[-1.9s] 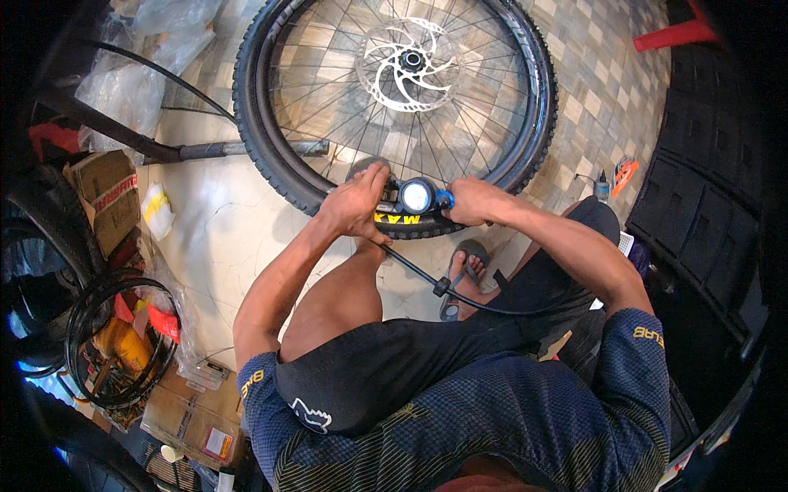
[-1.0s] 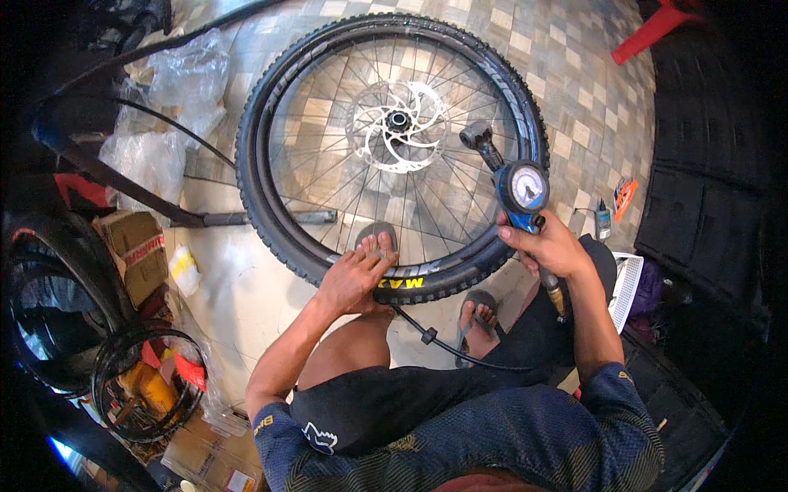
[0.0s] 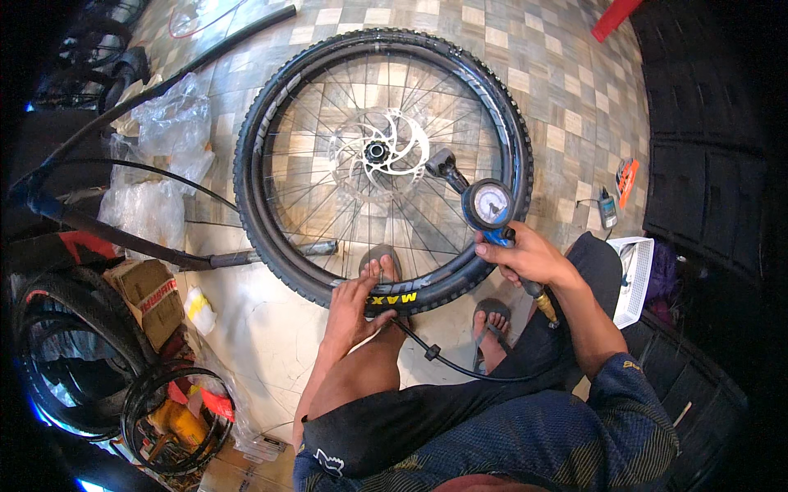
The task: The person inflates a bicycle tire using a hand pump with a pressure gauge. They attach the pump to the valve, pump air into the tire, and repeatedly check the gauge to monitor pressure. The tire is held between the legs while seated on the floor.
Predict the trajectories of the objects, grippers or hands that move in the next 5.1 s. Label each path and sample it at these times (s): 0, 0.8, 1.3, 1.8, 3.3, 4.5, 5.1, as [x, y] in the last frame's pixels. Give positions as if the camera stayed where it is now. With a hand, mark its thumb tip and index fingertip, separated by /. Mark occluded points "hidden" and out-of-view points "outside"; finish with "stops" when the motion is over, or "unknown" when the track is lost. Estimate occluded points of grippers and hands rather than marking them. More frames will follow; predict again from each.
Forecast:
bicycle wheel with black Maxxis tire: [382, 164] [381, 162] [383, 161] [379, 162] [377, 159] [365, 173] [438, 20]
blue tire inflator with pressure gauge and hose: [489, 210] [471, 219] [467, 223] [465, 223] [471, 225] [512, 211] [564, 237]
left hand: [387, 312]/[375, 279] [297, 278]/[303, 275] [304, 272]/[310, 262] [302, 272]/[309, 262] [292, 288]/[292, 271] [270, 329]/[249, 281] [326, 35]/[210, 23]
right hand: [477, 250]/[481, 247] [464, 259]/[466, 253] [460, 263]/[463, 258] [461, 264]/[462, 258] [463, 266]/[461, 257] [499, 273]/[480, 251] [557, 302]/[538, 267]

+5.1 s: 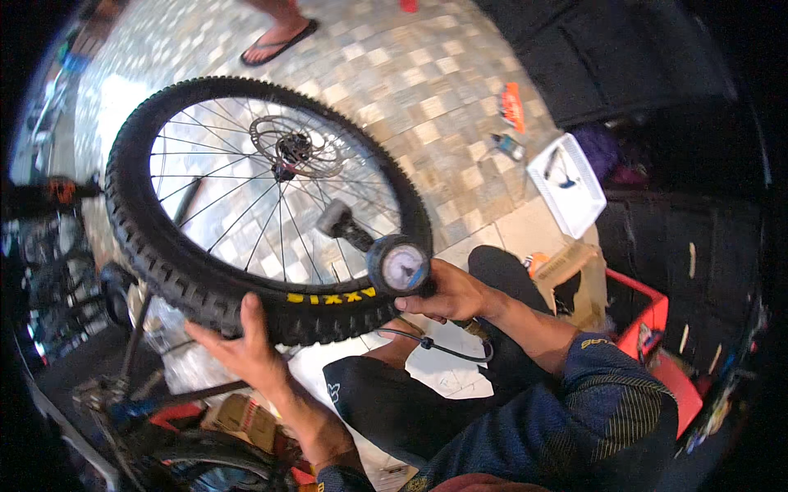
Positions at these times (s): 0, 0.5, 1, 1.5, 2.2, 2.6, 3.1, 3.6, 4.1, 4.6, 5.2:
bicycle wheel with black Maxxis tire: [271, 203] [398, 29] outside [550, 1] [575, 10] stops
blue tire inflator with pressure gauge and hose: [398, 267] [671, 301] [713, 267] [724, 256] hidden [757, 301] [740, 255] [737, 181] [728, 187] [730, 167] [729, 195]
left hand: [245, 294]/[198, 295] outside outside outside unknown
right hand: [404, 307]/[397, 288] [648, 333]/[644, 315] [706, 277]/[699, 273] [721, 265]/[714, 255] unknown

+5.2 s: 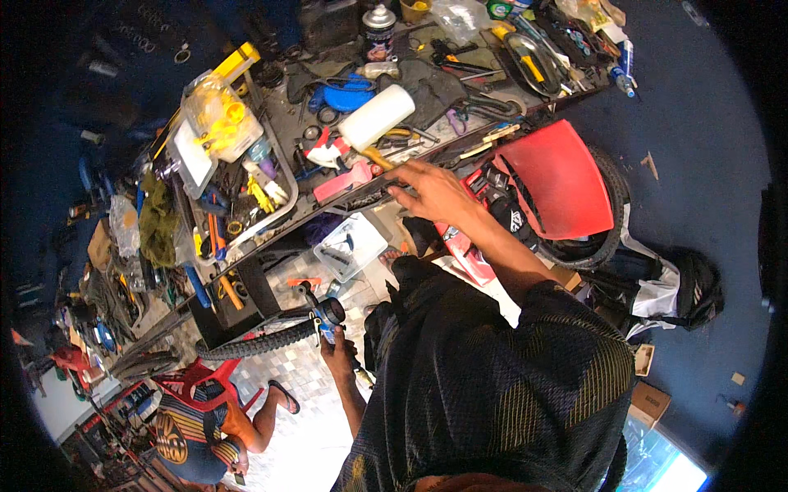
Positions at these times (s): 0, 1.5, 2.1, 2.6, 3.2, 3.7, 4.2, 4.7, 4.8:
blue tire inflator with pressure gauge and hose: [327, 315] [329, 298] [333, 295] [330, 295] [332, 298] [337, 311] [333, 321] [332, 327] [333, 328]
left hand: [337, 326]/[338, 330] [337, 310]/[336, 309] [341, 307]/[338, 306] [339, 309]/[337, 308] [344, 310]/[342, 314] [350, 321]/[351, 325] [347, 330]/[350, 335] stops
right hand: [394, 192]/[391, 176] [400, 186]/[395, 172] [404, 188]/[400, 173] [399, 190]/[395, 176] [397, 191]/[393, 174] [370, 197]/[363, 185] [332, 211]/[323, 198] [306, 224]/[297, 212] [307, 227]/[298, 216]

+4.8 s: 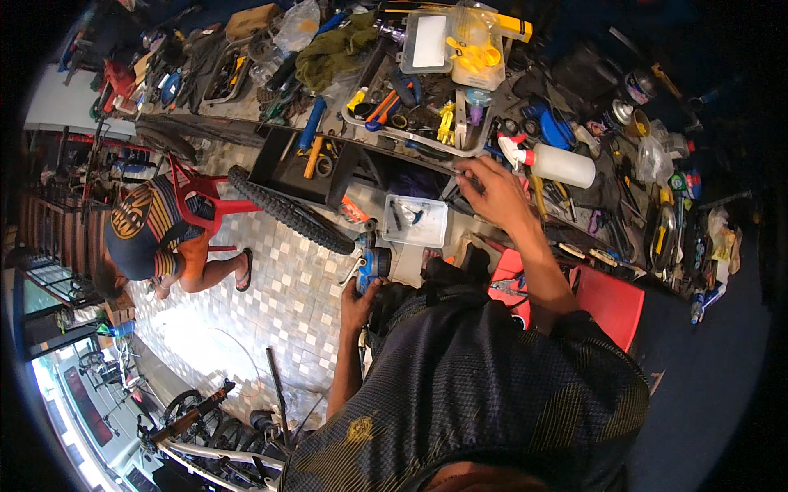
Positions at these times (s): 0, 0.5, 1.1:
right hand: [461, 181]/[462, 167] [465, 168]/[473, 151] [442, 144]/[446, 135]

